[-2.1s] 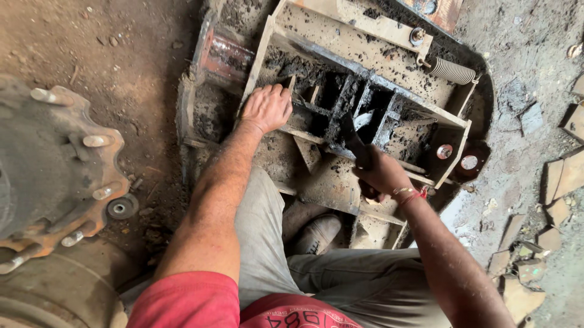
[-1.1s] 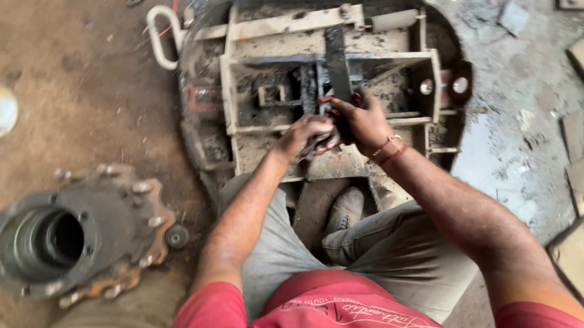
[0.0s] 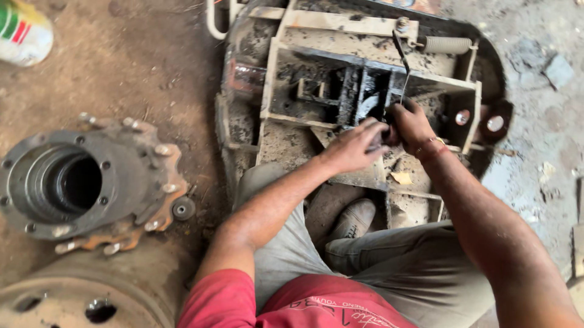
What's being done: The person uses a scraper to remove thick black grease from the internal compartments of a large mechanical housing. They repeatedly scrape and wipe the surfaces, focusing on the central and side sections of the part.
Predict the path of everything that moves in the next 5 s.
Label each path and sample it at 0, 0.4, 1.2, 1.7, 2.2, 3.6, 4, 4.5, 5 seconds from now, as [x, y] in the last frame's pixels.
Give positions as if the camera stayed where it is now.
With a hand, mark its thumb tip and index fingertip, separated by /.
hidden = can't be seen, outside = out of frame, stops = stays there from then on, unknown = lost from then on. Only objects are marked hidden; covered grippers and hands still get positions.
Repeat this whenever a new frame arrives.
flat metal scraper: [404, 75] [396, 97] [348, 111] [356, 108] [353, 116] [355, 92] [357, 92] stops
dark red rag: [387, 136] [403, 138] [350, 143] [355, 145] [361, 149] [363, 117] [360, 124] stops
left hand: [385, 150]/[381, 131] [281, 73]/[280, 66] [271, 69]/[263, 65] [271, 69]/[262, 66] [272, 71]/[264, 68] [271, 69]/[262, 66] [272, 67]/[263, 64] [272, 68]/[264, 65] [275, 68]/[268, 66]
right hand: [388, 107]/[386, 107] [393, 113]/[395, 115] [348, 131]/[350, 135] [369, 126]/[362, 124] [358, 133]/[357, 136] [361, 105]/[361, 103] [364, 108]/[357, 111] [363, 112]/[356, 114] [364, 109]/[359, 117]

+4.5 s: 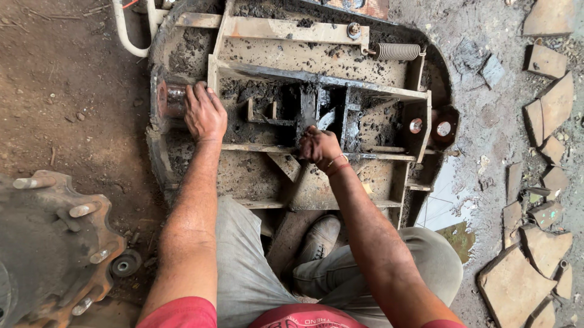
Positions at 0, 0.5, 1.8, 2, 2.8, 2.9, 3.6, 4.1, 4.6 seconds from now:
flat metal scraper: [308, 111] [311, 109] outside outside outside outside [325, 93] outside outside
dark red rag: [309, 146] [312, 144] [333, 58] [339, 28] [339, 36] [344, 48] [306, 135] [286, 37] [326, 45]
left hand: [209, 89]/[199, 84] [211, 90]/[203, 86] [214, 86]/[208, 82] [215, 84]/[208, 79] [217, 80]/[212, 78] [218, 89]/[213, 88] [216, 95]/[209, 93] [215, 91]/[209, 90] [215, 89]/[209, 86]
right hand: [314, 127]/[308, 130] [316, 125]/[312, 132] [348, 27]/[344, 35] outside/[354, 5] [339, 18]/[347, 18] [353, 14]/[352, 23] [311, 115]/[307, 119] [288, 15]/[289, 22] [336, 19]/[344, 19]

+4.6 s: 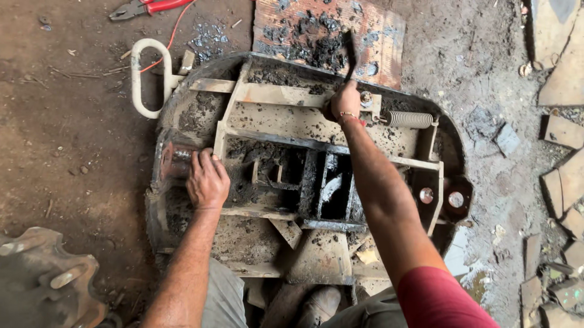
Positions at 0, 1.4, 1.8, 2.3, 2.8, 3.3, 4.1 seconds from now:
flat metal scraper: [351, 59] [301, 167] [294, 165] [265, 155] [237, 145] [247, 148] [265, 155]
left hand: [214, 155]/[208, 150] [218, 154]/[206, 148] [221, 157]/[208, 150] [220, 163]/[207, 154] [223, 163]/[208, 153] [220, 163]/[200, 153] [215, 161]/[201, 154]
right hand: [341, 87]/[349, 88] [312, 170]/[328, 169] [292, 147]/[299, 144] [266, 145]/[270, 138] [261, 153]/[264, 148] [303, 170]/[307, 168] [274, 152]/[277, 146]

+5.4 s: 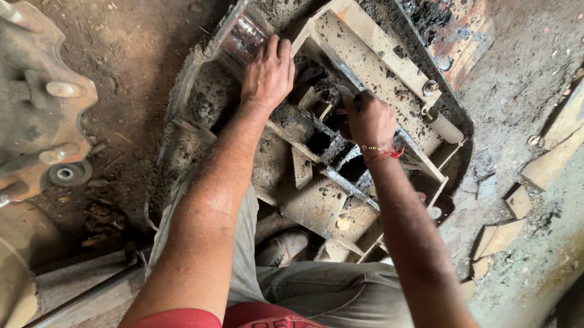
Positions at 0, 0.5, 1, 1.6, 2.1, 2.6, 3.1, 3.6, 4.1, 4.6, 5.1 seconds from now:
flat metal scraper: [345, 95] [333, 75] [336, 96] [547, 42] [452, 50] [455, 50] [456, 56] [453, 59] [461, 74] [450, 65] [478, 61]
dark red rag: hidden hidden [325, 137] [447, 87] [399, 88] [403, 88] [401, 92] [402, 93] [420, 90] [400, 96] [409, 92]
left hand: [290, 57]/[281, 39] [291, 50]/[284, 35] [291, 48]/[285, 38] [287, 56]/[281, 50] [288, 54]/[282, 47] [289, 56]/[284, 48] [289, 55]/[283, 48] [288, 55]/[281, 48] [288, 56]/[282, 49] [295, 56]/[290, 50] [289, 59]/[283, 52]
right hand: [344, 95]/[358, 105] [329, 82]/[342, 90] [331, 116]/[347, 113] [492, 79]/[480, 73] [430, 73]/[420, 79] [438, 71]/[426, 77] [435, 73]/[424, 79] [439, 78]/[426, 80] [454, 79]/[448, 83] [430, 78]/[422, 85] [446, 80]/[431, 81]

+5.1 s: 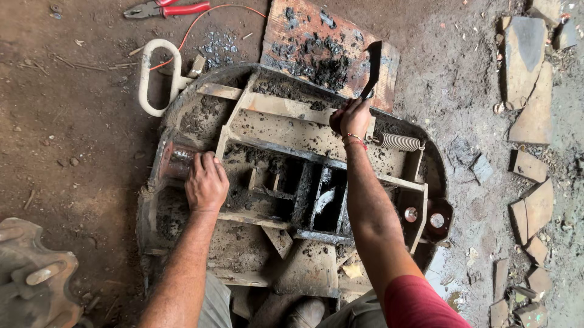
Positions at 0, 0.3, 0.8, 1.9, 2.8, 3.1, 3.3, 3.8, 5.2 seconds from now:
flat metal scraper: [372, 73] [370, 74] [360, 83] [361, 85] [370, 73] [368, 74] [326, 112] [302, 164] [280, 166]
dark red rag: [338, 120] [336, 122] [334, 127] [353, 119] [351, 117] [350, 125] [345, 159] [317, 191] hidden
left hand: [214, 158]/[209, 154] [214, 157]/[207, 153] [214, 158]/[206, 153] [215, 157]/[208, 153] [214, 153]/[205, 148] [213, 153]/[206, 147] [213, 150]/[203, 143] [217, 149]/[204, 141] [220, 154]/[208, 146]
right hand: [359, 98]/[349, 104] [357, 100]/[351, 106] [351, 102]/[350, 109] [361, 95]/[368, 99] [363, 96]/[355, 101] [363, 102]/[354, 101] [344, 141]/[336, 141] [306, 176]/[309, 162] [298, 151]/[304, 150]

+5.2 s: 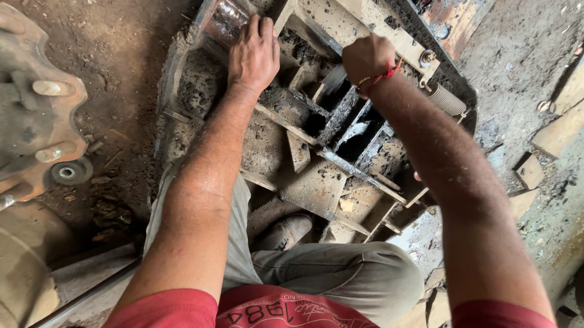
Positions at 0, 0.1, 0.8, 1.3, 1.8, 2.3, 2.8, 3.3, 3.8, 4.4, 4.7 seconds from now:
flat metal scraper: [332, 80] [332, 71] [327, 69] [332, 64] [341, 71] [337, 79] [328, 70] [326, 71] [324, 70] [332, 72] [327, 73]
dark red rag: hidden hidden hidden hidden [377, 105] [364, 118] [352, 110] [370, 98] [371, 93] [361, 116] [352, 112]
left hand: [273, 34]/[263, 16] [272, 36]/[262, 18] [270, 27]/[260, 12] [268, 27]/[258, 14] [268, 27]/[258, 10] [270, 27]/[260, 13] [267, 27]/[257, 12] [266, 29]/[256, 12] [269, 31]/[257, 11] [264, 26]/[256, 13] [265, 31]/[257, 19]
right hand: [361, 71]/[367, 73] [360, 68]/[367, 71] [354, 77]/[362, 76] [354, 80]/[355, 80] [364, 83]/[361, 102] [352, 91]/[349, 106] [344, 84]/[346, 96] [350, 78]/[347, 93] [351, 81]/[342, 91] [346, 91]/[353, 102] [334, 91]/[338, 101]

